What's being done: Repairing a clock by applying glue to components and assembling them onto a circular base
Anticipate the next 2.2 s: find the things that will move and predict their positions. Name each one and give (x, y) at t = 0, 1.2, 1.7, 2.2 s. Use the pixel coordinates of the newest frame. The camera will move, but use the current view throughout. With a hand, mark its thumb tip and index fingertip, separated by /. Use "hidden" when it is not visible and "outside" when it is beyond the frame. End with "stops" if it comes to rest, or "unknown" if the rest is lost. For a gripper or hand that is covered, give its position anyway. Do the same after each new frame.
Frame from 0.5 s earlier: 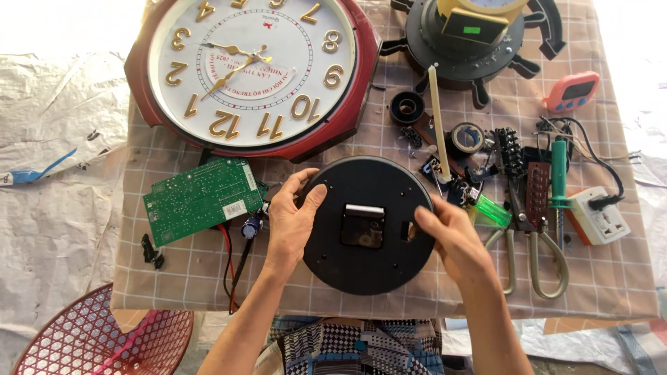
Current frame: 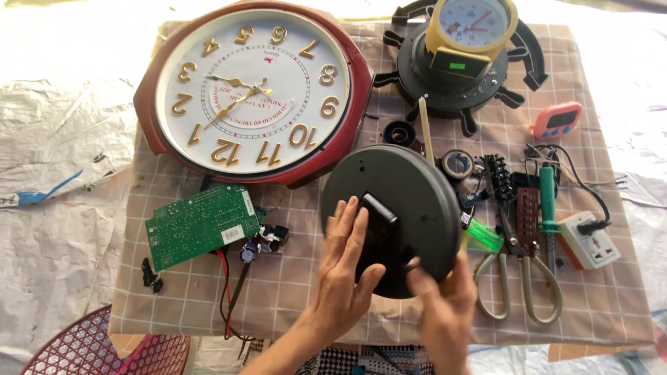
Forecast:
black round clock base: (391, 221) (343, 263) (366, 273) (348, 277)
left hand: (376, 264)/(363, 211) (276, 342)/(295, 316) unknown
right hand: (409, 273)/(425, 249) (355, 281)/(384, 237) (363, 297)/(395, 257) (356, 299)/(386, 253)

